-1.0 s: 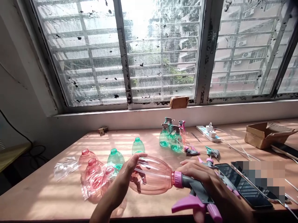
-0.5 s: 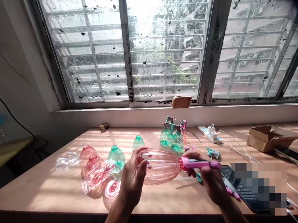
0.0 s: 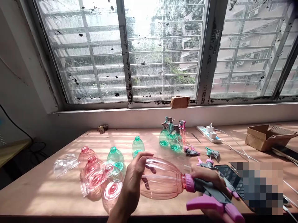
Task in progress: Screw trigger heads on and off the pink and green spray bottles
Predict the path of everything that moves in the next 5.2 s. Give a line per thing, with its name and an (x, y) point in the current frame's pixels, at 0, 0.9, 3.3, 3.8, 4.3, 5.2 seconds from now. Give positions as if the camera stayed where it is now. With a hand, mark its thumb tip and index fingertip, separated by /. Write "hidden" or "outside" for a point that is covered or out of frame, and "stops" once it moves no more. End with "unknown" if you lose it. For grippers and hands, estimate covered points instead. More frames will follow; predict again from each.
pink spray bottle with trigger head: (164, 180) (168, 166) (155, 138) stops
pink translucent bottle: (112, 187) (112, 187) (112, 187) (150, 172) (174, 174) (179, 177)
pink and grey trigger head: (206, 163) (206, 163) (206, 163) (205, 163) (204, 164) (216, 138)
left hand: (145, 156)/(154, 157) (151, 154)/(151, 153) (116, 172)/(114, 159) (148, 172)/(145, 154) (179, 189)/(173, 159) (185, 192)/(175, 161)

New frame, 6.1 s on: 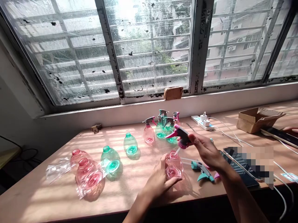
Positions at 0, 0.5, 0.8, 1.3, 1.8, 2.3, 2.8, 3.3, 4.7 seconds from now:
pink and grey trigger head: (181, 136) (167, 147) (167, 147) (172, 145) (174, 147) (174, 145) (174, 145) (175, 147) (177, 151)
right hand: (188, 135)/(182, 145) (173, 150)/(167, 152) (174, 152)/(169, 155) (172, 156)/(167, 150) (174, 155)/(167, 154) (171, 156)/(166, 153) (174, 152)/(165, 154) (167, 154)/(164, 152) (166, 154)/(161, 151)

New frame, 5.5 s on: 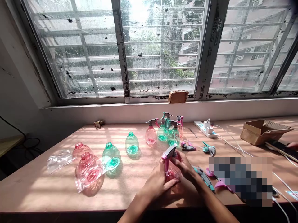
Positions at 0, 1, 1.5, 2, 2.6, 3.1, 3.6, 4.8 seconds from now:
pink and grey trigger head: (169, 154) (171, 148) (176, 147) (177, 148) (179, 153) (172, 152) (171, 152) (172, 150)

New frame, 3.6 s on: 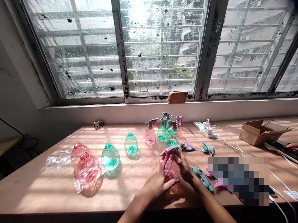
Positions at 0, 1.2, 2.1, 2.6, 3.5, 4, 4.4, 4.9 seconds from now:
pink and grey trigger head: (170, 152) (171, 150) (170, 149) (170, 149) (169, 148) stops
left hand: (176, 182)/(170, 160) (177, 181)/(169, 158) (177, 181)/(169, 160) (176, 182)/(169, 160) (176, 180)/(170, 158) (175, 180)/(168, 155) (175, 181)/(167, 152) (174, 181)/(168, 157)
right hand: (172, 155)/(165, 154) (168, 156)/(165, 152) (168, 154)/(166, 159) (170, 155)/(168, 161) (169, 156)/(166, 158) (169, 155)/(166, 158) unknown

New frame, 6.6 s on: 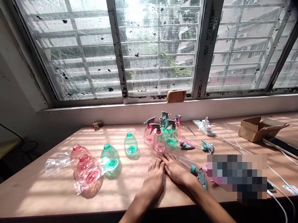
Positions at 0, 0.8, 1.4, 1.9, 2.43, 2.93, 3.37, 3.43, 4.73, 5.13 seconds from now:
green translucent bottle: (110, 158) (110, 158) (136, 160) (154, 162) (154, 162) (154, 162) (154, 162) (154, 162) (161, 169) (161, 170)
teal and grey trigger head: (200, 175) (200, 175) (191, 171) (179, 174) (164, 177) (170, 161) (169, 143) (171, 141) (167, 153) (164, 155)
left hand: (162, 174)/(165, 163) (111, 144)/(105, 134) (140, 158)/(134, 146) (157, 162)/(153, 149) (157, 162)/(153, 149) (157, 162)/(153, 149) (157, 162)/(153, 149) (157, 162)/(153, 149) (163, 172)/(162, 156) (163, 172)/(162, 154)
right hand: (165, 165)/(160, 157) (160, 167)/(160, 158) (163, 163)/(157, 159) (170, 150)/(165, 150) (162, 156)/(164, 165) (174, 148)/(169, 152) (174, 153)/(174, 146) (173, 152)/(176, 144) (166, 161)/(160, 158) (168, 158)/(163, 154)

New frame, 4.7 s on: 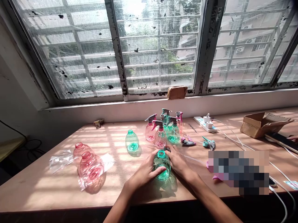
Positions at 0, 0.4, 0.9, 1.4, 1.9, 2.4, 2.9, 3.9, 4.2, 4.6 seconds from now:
teal and grey trigger head: (168, 149) (165, 151) (194, 140) (208, 135) (177, 137) (160, 149) (160, 148) (159, 150) (162, 145) (161, 147)
left hand: (164, 168)/(162, 152) (164, 168)/(163, 151) (164, 169)/(162, 150) (165, 168)/(162, 151) (166, 172)/(163, 150) (168, 179)/(164, 152) stops
right hand: (167, 157)/(161, 154) (168, 154)/(163, 150) (195, 140)/(199, 133) (210, 134)/(211, 122) (179, 142)/(183, 133) (163, 150)/(158, 147) (163, 150)/(158, 144) (165, 155)/(157, 140) (161, 155)/(157, 145) (163, 156)/(159, 154)

